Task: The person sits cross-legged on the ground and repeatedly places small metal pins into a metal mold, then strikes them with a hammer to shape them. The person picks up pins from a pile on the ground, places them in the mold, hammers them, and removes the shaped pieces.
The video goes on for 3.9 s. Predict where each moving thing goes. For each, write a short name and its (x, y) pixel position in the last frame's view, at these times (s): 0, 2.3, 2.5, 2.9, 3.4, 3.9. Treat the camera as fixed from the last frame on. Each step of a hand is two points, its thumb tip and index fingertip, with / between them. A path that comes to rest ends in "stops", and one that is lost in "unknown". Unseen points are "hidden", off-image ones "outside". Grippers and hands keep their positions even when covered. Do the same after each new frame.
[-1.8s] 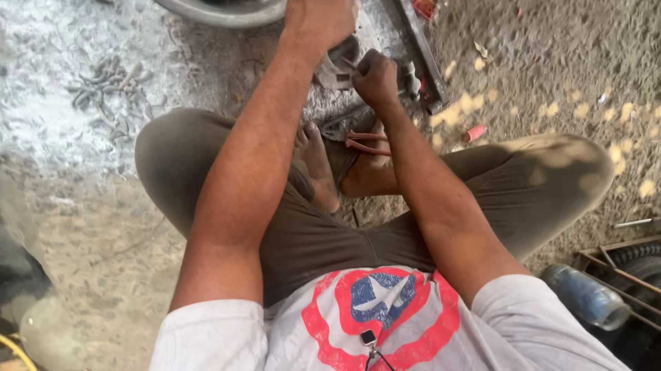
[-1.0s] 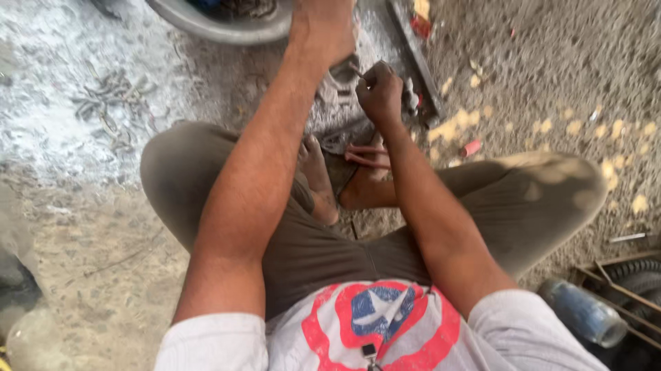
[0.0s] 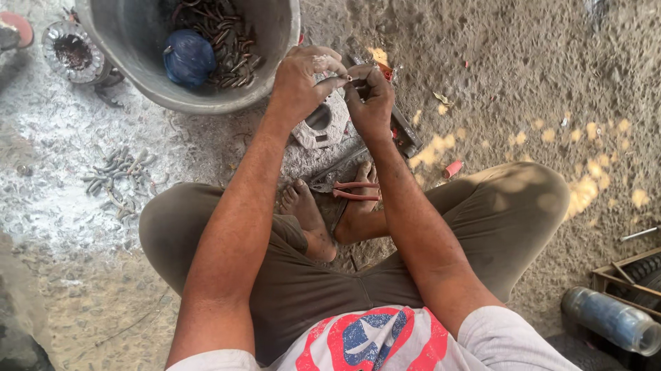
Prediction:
thin metal pin: (351, 79) hidden hidden (405, 114) (406, 113) (397, 126)
small curved metal tube: hidden hidden hidden hidden (177, 194) (162, 163)
right hand: (344, 82)/(347, 73) (450, 112)/(458, 114) (436, 129)/(439, 123) (409, 132)/(411, 120) (405, 136)/(406, 123) (394, 133)/(393, 118)

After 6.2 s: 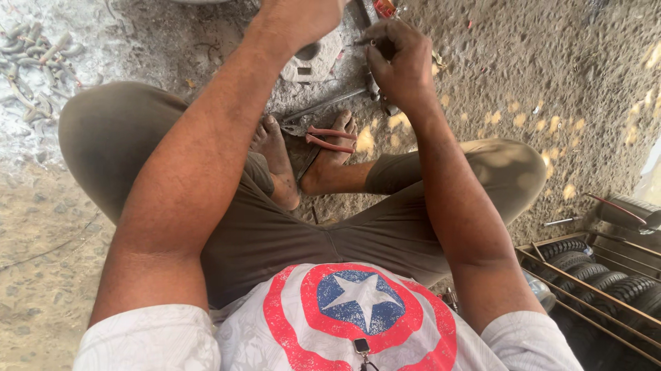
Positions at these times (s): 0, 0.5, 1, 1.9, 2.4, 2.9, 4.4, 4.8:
thin metal pin: (362, 42) hidden hidden hidden hidden hidden (332, 3) outside
right hand: (376, 44)/(370, 36) (308, 40)/(308, 37) (311, 44)/(318, 48) (314, 42)/(319, 44) (311, 45)/(313, 48) (308, 47)/(314, 48) (349, 0)/outside (344, 1)/(342, 3)

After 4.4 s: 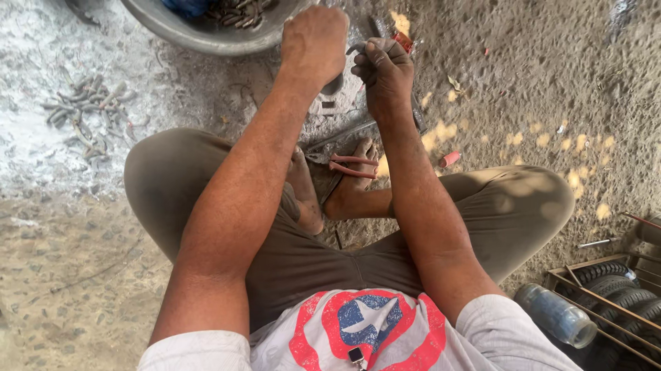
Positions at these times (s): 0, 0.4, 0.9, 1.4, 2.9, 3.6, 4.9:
thin metal pin: (356, 47) (358, 40) hidden hidden (351, 60) hidden (353, 88)
left hand: (326, 40)/(331, 42) (353, 45)/(346, 37) (319, 66)/(333, 63) (340, 50)/(340, 40) (331, 52)/(329, 45) (327, 52)/(327, 43) (326, 47)/(326, 39)
right hand: (372, 44)/(371, 43) (368, 45)/(366, 47) outside (354, 63)/(351, 57) (348, 59)/(356, 62) (328, 79)/(332, 78) (338, 74)/(339, 72)

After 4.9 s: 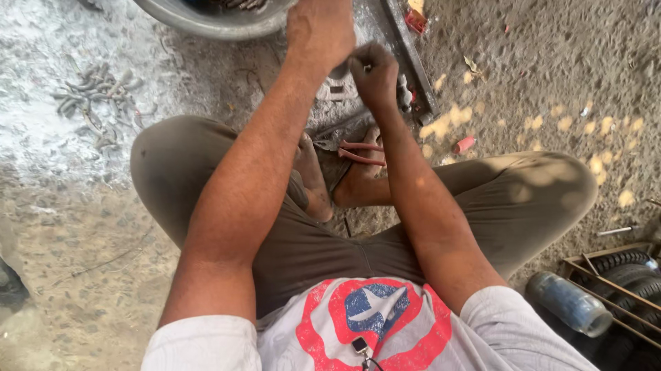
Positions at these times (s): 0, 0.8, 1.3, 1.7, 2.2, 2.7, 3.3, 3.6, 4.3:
thin metal pin: (365, 68) (368, 17) (354, 38) (346, 62) (336, 87) (359, 27) (445, 47) (487, 57) (442, 75)
left hand: (336, 25)/(336, 16) (347, 27)/(357, 5) unknown
right hand: (349, 53)/(349, 51) (378, 7)/(375, 3) (359, 40)/(359, 33) (337, 68)/(340, 63) (339, 65)/(341, 64) (353, 35)/(362, 28) outside/(462, 8) (487, 35)/(493, 36) (450, 72)/(453, 65)

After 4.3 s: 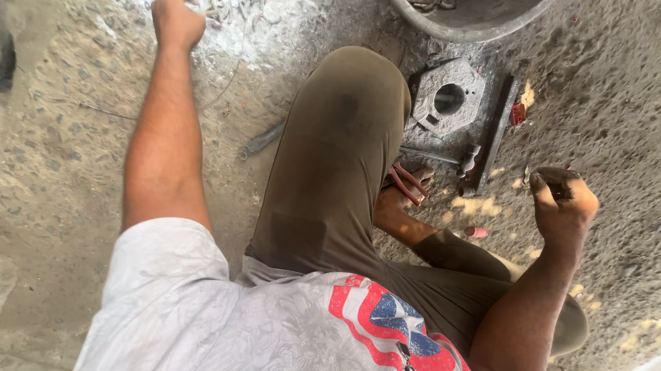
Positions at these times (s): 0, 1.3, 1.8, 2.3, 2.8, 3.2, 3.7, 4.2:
ball-peen hammer: (439, 157) (439, 157) (439, 157) (439, 157) (439, 157) (439, 157) (441, 160) (460, 171)
small curved metal tube: hidden hidden (249, 7) outside (572, 21) (505, 50) (466, 66) (445, 75)
right hand: (535, 178)/(542, 175) (515, 174)/(522, 166) (516, 171)/(523, 163) (527, 165)/(540, 154) (464, 151)/(470, 141) (405, 157)/(411, 148) (432, 143)/(438, 158) (462, 154)/(452, 161)

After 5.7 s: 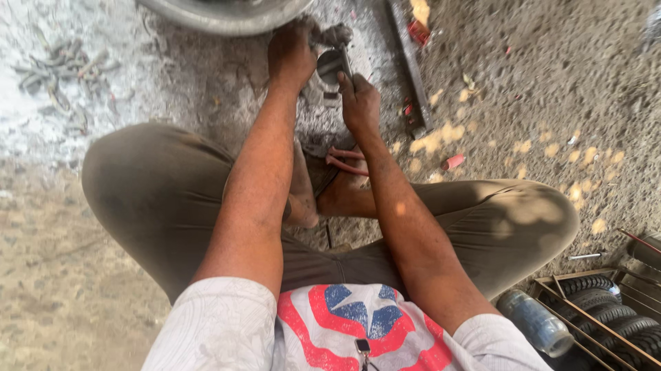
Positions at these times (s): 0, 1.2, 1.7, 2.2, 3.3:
left hand: (323, 43)/(317, 31) (319, 39)/(310, 25) (321, 35)/(313, 20) (325, 37)/(317, 26) (319, 30)/(320, 24)

